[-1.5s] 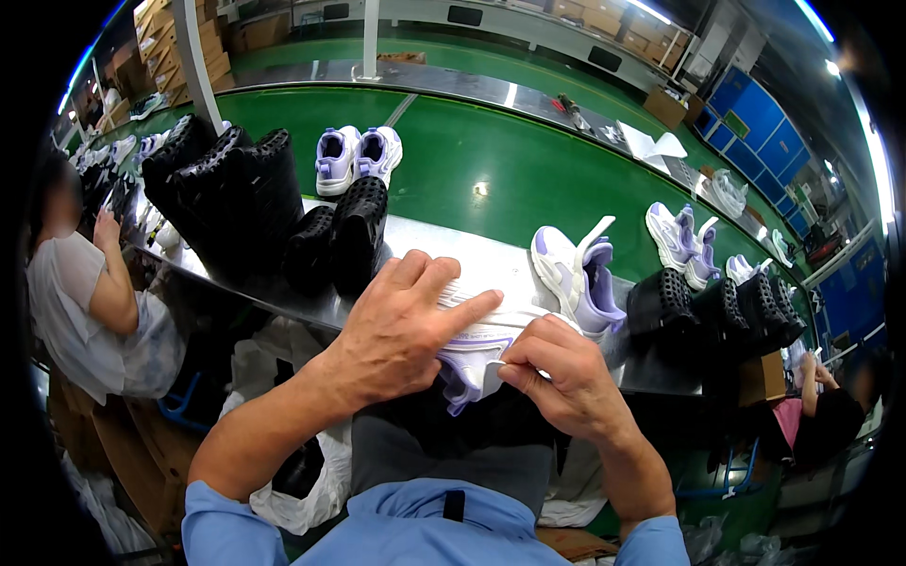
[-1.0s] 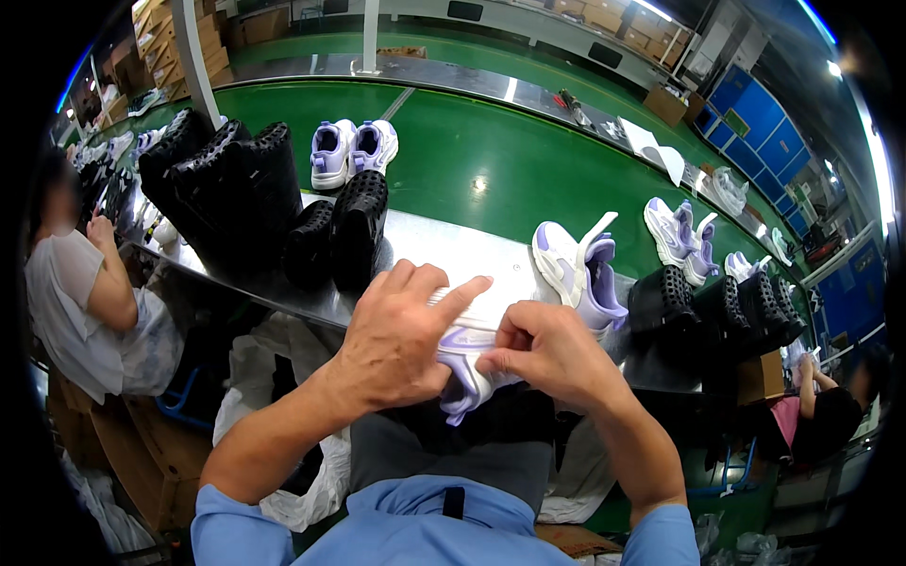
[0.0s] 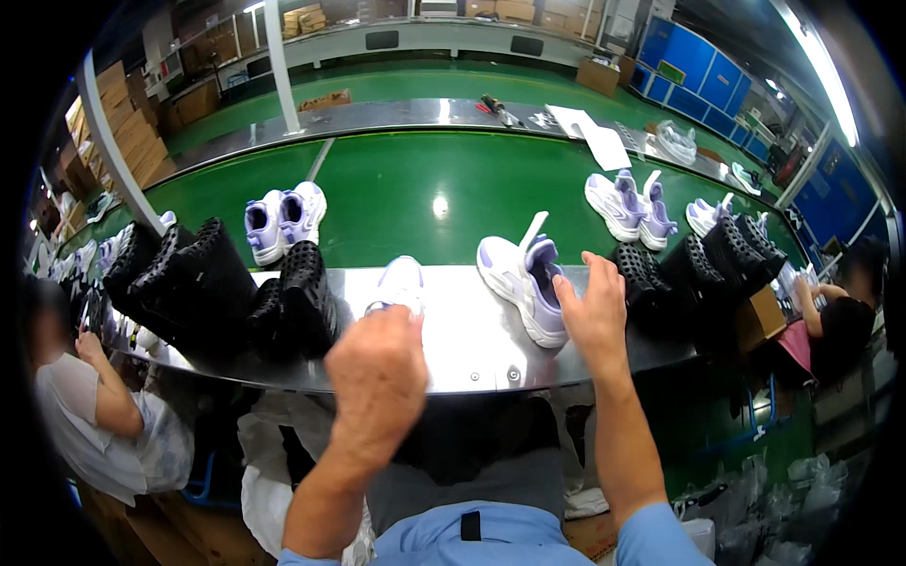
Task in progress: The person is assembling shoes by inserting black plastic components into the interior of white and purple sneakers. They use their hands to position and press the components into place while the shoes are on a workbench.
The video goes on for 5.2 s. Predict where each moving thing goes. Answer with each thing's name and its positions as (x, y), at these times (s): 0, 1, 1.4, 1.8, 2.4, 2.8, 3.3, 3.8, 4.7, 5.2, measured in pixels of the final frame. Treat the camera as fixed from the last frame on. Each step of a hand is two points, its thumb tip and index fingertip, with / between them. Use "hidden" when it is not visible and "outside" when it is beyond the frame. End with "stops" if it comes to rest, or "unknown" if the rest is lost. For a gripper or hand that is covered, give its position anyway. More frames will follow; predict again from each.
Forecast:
white and purple sneaker: (398, 294) (402, 312) (402, 312) (402, 312) (402, 312) (402, 312) (402, 312) (402, 312) (418, 309) (413, 328)
white and purple sneaker: (522, 289) (526, 297) (513, 304) (512, 297) (494, 305) (490, 302) (489, 303) (498, 302) (484, 305) (476, 307)
left hand: (429, 329)/(407, 318) (501, 296)/(521, 264) (490, 301)/(494, 297) (488, 304)/(486, 292) (472, 312)/(460, 310) (464, 304)/(452, 308) (467, 299)/(455, 308) (469, 301)/(464, 280) (477, 361)/(482, 330) (446, 378)/(452, 355)
right hand: (554, 282)/(576, 258) (502, 313)/(535, 288) (504, 321)/(513, 329) (476, 326)/(489, 326) (510, 263)/(517, 275) (487, 296)/(489, 307) (480, 299)/(479, 312) (497, 312)/(514, 303) (488, 288)/(489, 279) (488, 299)/(498, 274)

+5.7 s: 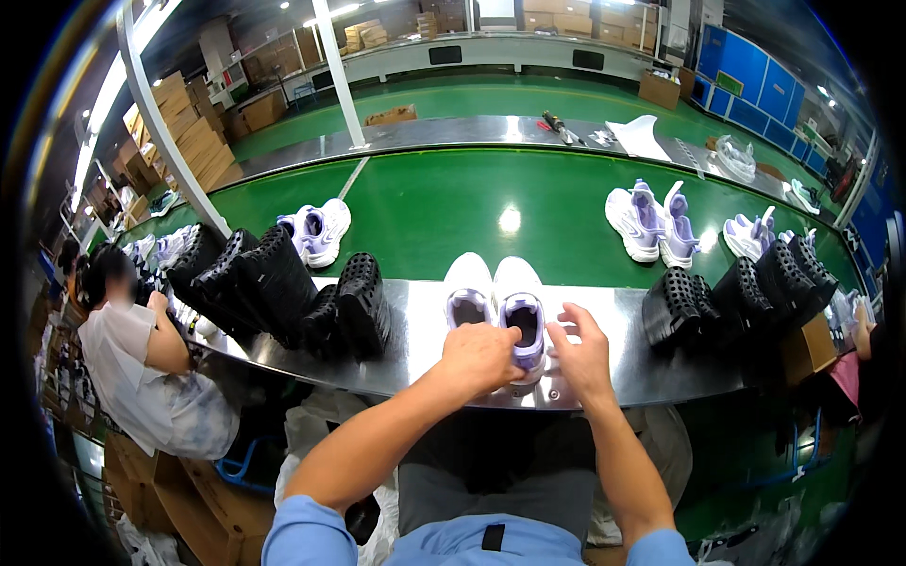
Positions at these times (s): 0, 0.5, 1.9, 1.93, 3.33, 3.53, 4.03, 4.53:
white and purple sneaker: (469, 299) (438, 213) (401, 228) stops
white and purple sneaker: (520, 316) (474, 230) (446, 228) stops
white and purple sneaker: (634, 222) (634, 222) (550, 244) (538, 253) (473, 326) stops
white and purple sneaker: (677, 229) (677, 229) (601, 255) (593, 261) (565, 326) (565, 326) (544, 346) (576, 335)
black perforated plastic shoe insert: hidden hidden hidden hidden (651, 406) (615, 453) (568, 339) (577, 323)
left hand: (522, 372)/(509, 344) (462, 259)/(455, 236) (506, 337)/(490, 302) (504, 335)/(487, 300) (623, 446)/(660, 351) (587, 481)/(611, 432) (543, 294)/(539, 289) (573, 346)/(554, 294)
right hand: (552, 329)/(564, 311) (566, 370)/(577, 359) (566, 270)/(576, 266) (557, 282)/(567, 278) (664, 446)/(688, 405) (617, 483)/(639, 446) (581, 340)/(607, 356) (582, 343)/(606, 327)

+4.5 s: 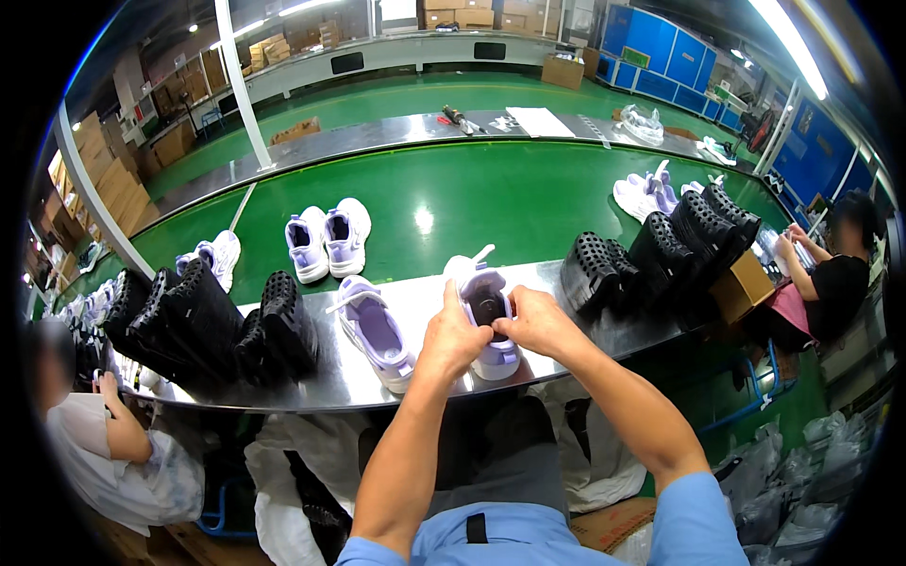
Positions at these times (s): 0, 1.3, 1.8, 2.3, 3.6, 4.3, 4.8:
white and purple sneaker: (375, 333) (375, 333) (375, 333) (394, 308) (422, 320) (415, 317) (409, 326)
white and purple sneaker: (484, 317) (492, 289) stops
black perforated plastic shoe insert: (486, 306) (445, 311) hidden hidden hidden hidden hidden
black perforated plastic shoe insert: hidden hidden (389, 413) (432, 356) (425, 308) (416, 306) (407, 310)
left hand: (487, 329)/(458, 282) (245, 348)/(220, 344) (363, 388)/(327, 347) (387, 315)/(377, 318) (425, 332)/(397, 303) (405, 324)/(383, 292) (394, 330)/(390, 306)
right hand: (495, 324)/(517, 304) (461, 336)/(467, 330) (403, 420)/(395, 408) (443, 372)/(476, 359) (432, 322)/(455, 301) (422, 312)/(441, 299) (412, 307)/(406, 269)

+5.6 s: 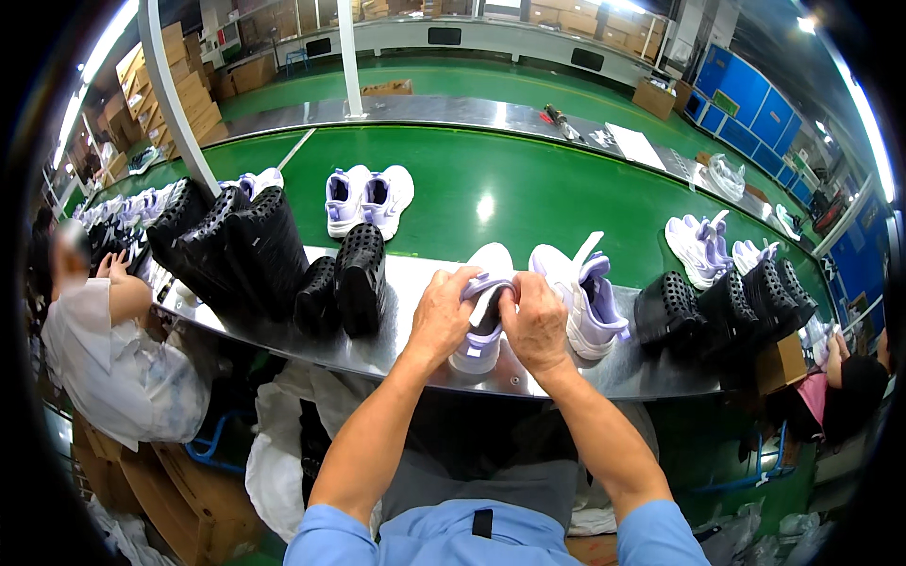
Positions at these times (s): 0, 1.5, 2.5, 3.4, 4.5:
white and purple sneaker: (481, 308) (468, 372) (444, 403) (454, 347) (477, 306)
white and purple sneaker: (583, 300) (583, 300) (583, 300) (583, 300) (551, 321)
left hand: (471, 300)/(479, 272) (427, 389)/(426, 360) (420, 407)/(450, 358) (441, 332)/(428, 332) (529, 305)/(515, 308)
right hand: (509, 287)/(518, 282) (480, 392)/(489, 374) (475, 423)/(487, 420) (468, 335)/(479, 325) (552, 326)/(559, 310)

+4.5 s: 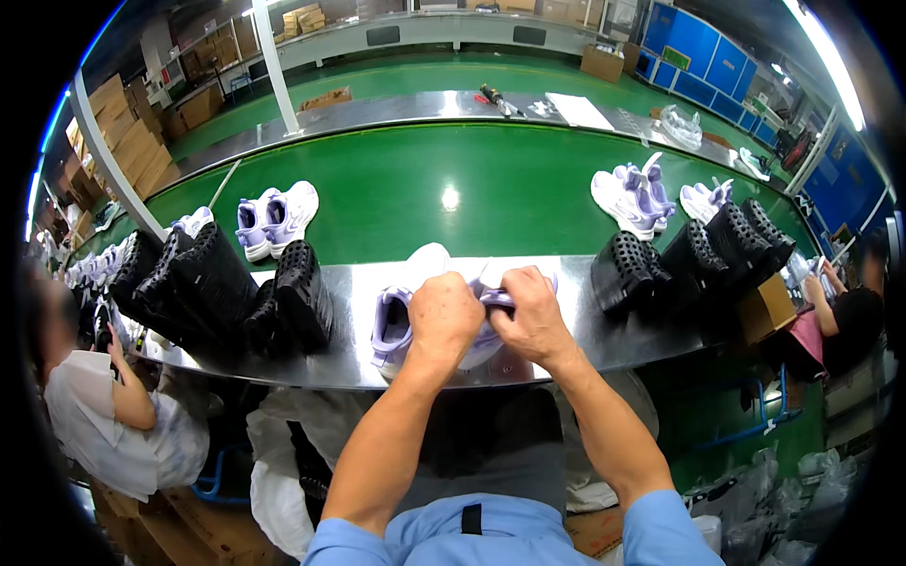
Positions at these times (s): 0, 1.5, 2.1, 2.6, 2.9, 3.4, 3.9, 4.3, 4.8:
white and purple sneaker: (402, 311) (402, 311) (402, 311) (402, 311) (402, 311) (406, 300) (408, 277) (408, 277) (424, 284)
white and purple sneaker: (495, 304) (492, 316) (488, 318) (483, 302) (482, 300) (462, 303) (464, 292) (467, 286) (476, 266)
left hand: (470, 291)/(458, 297) (477, 308)/(469, 313) (460, 306)/(458, 313) (475, 315)/(470, 313) (464, 289)/(467, 275) (392, 343)/(400, 338) (460, 321)/(455, 298) (451, 329)/(443, 309) (421, 354)/(405, 306)
right hand: (495, 309)/(499, 292) (505, 255)/(512, 269) (485, 300)/(487, 318) (501, 314)/(508, 312) (474, 318)/(493, 320) (473, 303)/(485, 308) (468, 280)/(480, 266) (477, 281)/(486, 268) (442, 337)/(446, 314)

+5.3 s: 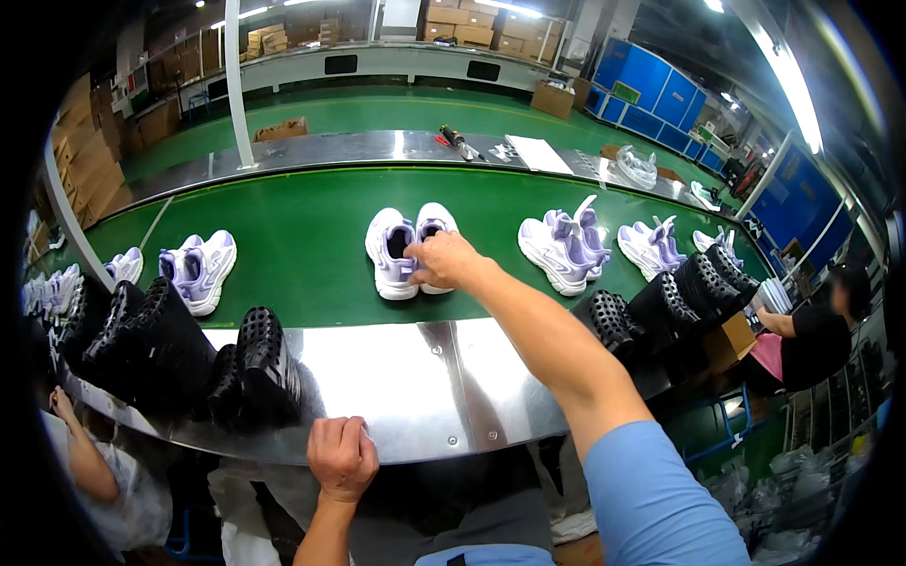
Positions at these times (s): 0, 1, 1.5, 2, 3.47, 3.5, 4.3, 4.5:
white and purple sneaker: (392, 253) (370, 258) stops
white and purple sneaker: (553, 252) (532, 256) (453, 345) (409, 401) stops
white and purple sneaker: (587, 245) (568, 242) (514, 331) (458, 369) stops
black perforated plastic shoe insert: hidden hidden hidden hidden (549, 489) (544, 488) (534, 436) (551, 469)
black perforated plastic shoe insert: hidden hidden hidden hidden (563, 491) (559, 489) (651, 377) (667, 349)
left hand: (355, 431)/(361, 424) (359, 437)/(362, 428) (418, 421)/(381, 380) (364, 401)/(344, 365) (541, 517)/(538, 465) (538, 516)/(534, 464) (519, 435)/(513, 440) (538, 465)/(535, 466)
right hand: (410, 274)/(416, 261) (550, 255)/(556, 248) (493, 354)/(507, 347) (648, 338)/(662, 330) (571, 522)/(581, 479) (569, 521)/(578, 479) (661, 405)/(657, 398) (675, 373)/(674, 374)

